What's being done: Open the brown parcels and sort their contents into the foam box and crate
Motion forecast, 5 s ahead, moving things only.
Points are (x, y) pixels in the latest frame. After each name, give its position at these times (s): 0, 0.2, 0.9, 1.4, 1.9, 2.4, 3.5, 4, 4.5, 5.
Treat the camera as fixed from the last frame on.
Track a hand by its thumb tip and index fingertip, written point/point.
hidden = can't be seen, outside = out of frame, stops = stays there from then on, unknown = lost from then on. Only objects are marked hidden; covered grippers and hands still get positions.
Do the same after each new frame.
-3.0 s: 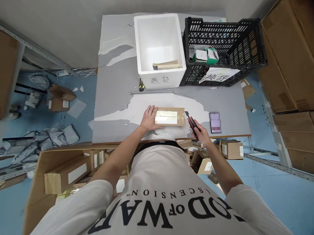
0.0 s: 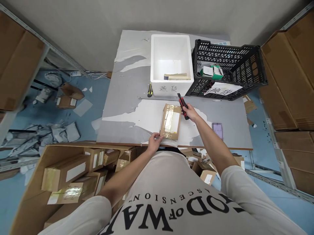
red and black utility knife: (183, 106) (182, 106) (189, 138) (188, 133) (190, 112) (194, 119) (193, 134) (198, 137) (194, 126) (192, 125)
left hand: (163, 136)/(159, 136) (164, 137)/(160, 136) (166, 109)/(164, 103) (163, 108)/(164, 106) (155, 122)/(153, 122) (168, 131)/(166, 112) (168, 128)/(166, 112) (169, 129)/(166, 112) (160, 129)/(160, 120) (160, 135)/(161, 124)
right hand: (181, 107)/(182, 106) (180, 107)/(181, 106) (187, 140)/(187, 139) (187, 134)/(186, 134) (189, 114)/(189, 113) (193, 124)/(192, 121) (193, 140)/(190, 133) (200, 142)/(199, 134) (194, 133)/(197, 125) (189, 131)/(192, 125)

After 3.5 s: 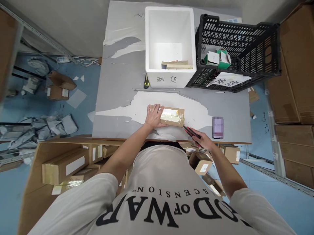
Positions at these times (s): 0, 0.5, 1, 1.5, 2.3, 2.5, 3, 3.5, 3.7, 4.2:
red and black utility knife: (193, 136) (199, 137) (194, 122) (192, 120) (191, 125) stops
left hand: (167, 124)/(164, 107) (167, 125)/(164, 107) (157, 125)/(158, 116) (157, 131)/(159, 120) (157, 131)/(159, 119) (158, 131)/(158, 119) (157, 129)/(159, 119) (151, 126)/(152, 109) (150, 123)/(152, 110) (147, 124)/(152, 111)
right hand: (192, 137)/(189, 128) (199, 139)/(198, 130) (193, 129)/(197, 120) (189, 126)/(192, 119) (180, 113)/(178, 108) (182, 103)/(182, 100) (181, 100)/(182, 98) (174, 124)/(174, 116) (179, 128)/(173, 126) (176, 136)/(172, 131)

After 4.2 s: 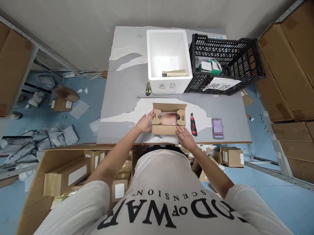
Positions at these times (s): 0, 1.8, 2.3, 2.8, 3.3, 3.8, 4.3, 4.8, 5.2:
small brown cardboard parcel: (169, 119) (169, 120) (168, 119) (168, 119) (168, 117) (163, 113) stops
pink booklet with colourful cover: (169, 119) (169, 119) (165, 118) (163, 118) (161, 115) (174, 127) (181, 127) (194, 127) (209, 120)
white translucent wrapping sheet: hidden (162, 120) (163, 119) (164, 119) (162, 116) (175, 124) (180, 122) (193, 125) (192, 143)
left hand: (151, 126)/(155, 114) (162, 131)/(152, 114) unknown
right hand: (179, 136)/(175, 132) (173, 122)/(175, 119) unknown

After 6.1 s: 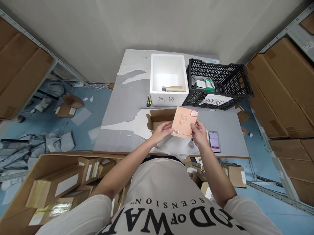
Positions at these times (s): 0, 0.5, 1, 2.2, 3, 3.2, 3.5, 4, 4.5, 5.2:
pink booklet with colourful cover: (184, 123) (181, 122) (179, 126) (180, 131) (177, 128) (178, 128) (179, 130) (176, 128) (179, 123) (178, 118)
left hand: (173, 130)/(173, 124) (176, 130)/(177, 126) (168, 132)/(168, 128) (168, 147)/(169, 134) (163, 137)/(163, 138) (165, 138)/(165, 138) (168, 143)/(168, 140) (170, 145)/(170, 139) (175, 136)/(174, 134) (172, 128)/(173, 129)
right hand: (192, 124)/(191, 120) (179, 123)/(178, 119) (187, 124)/(186, 121) (186, 122)/(185, 120) (185, 116)/(183, 115) (186, 117)/(183, 115) (184, 117)/(181, 115) (176, 116)/(173, 113) (179, 110)/(177, 108) (181, 105)/(181, 105)

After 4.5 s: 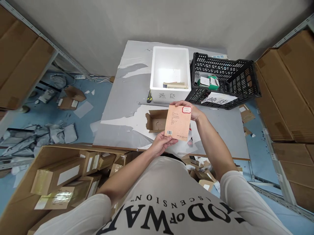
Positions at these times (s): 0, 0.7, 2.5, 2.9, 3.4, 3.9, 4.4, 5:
small brown cardboard parcel: (158, 121) (158, 121) (164, 119) (164, 122) (164, 120) (164, 120) (163, 125) (165, 123)
pink booklet with colourful cover: (178, 122) (177, 117) (173, 84) stops
left hand: (173, 137)/(172, 134) (170, 128)/(172, 128) (153, 136)/(152, 130) (152, 134)/(150, 127) (152, 132)/(150, 125) (150, 131)/(149, 125) (154, 127)/(149, 119) (154, 126)/(148, 119)
right hand: (178, 110)/(176, 107) (181, 103)/(181, 104) (178, 133)/(178, 127) (176, 135)/(178, 128) (178, 131)/(178, 128) (177, 134)/(177, 130) (181, 127)/(180, 129) (192, 136)/(194, 135)

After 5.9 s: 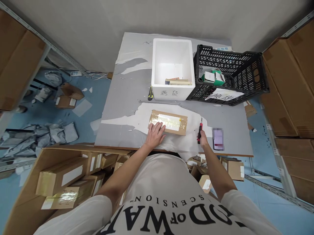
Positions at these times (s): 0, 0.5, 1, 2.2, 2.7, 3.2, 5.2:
small brown cardboard parcel: (168, 123) (168, 123) (168, 123) (168, 123) (168, 123) (168, 123) (207, 154)
red and black utility knife: (188, 124) (182, 115) (161, 123) (183, 127) (203, 132) (213, 127) (205, 127)
white translucent wrapping sheet: (185, 145) (185, 145) (185, 145) (185, 145) (185, 145) (185, 145) (203, 174)
left hand: (165, 135)/(166, 127) (163, 133)/(166, 128) (164, 134)/(166, 128) (166, 135)/(171, 132) (166, 134)/(171, 131) (168, 136)/(172, 132) (184, 151)/(184, 134)

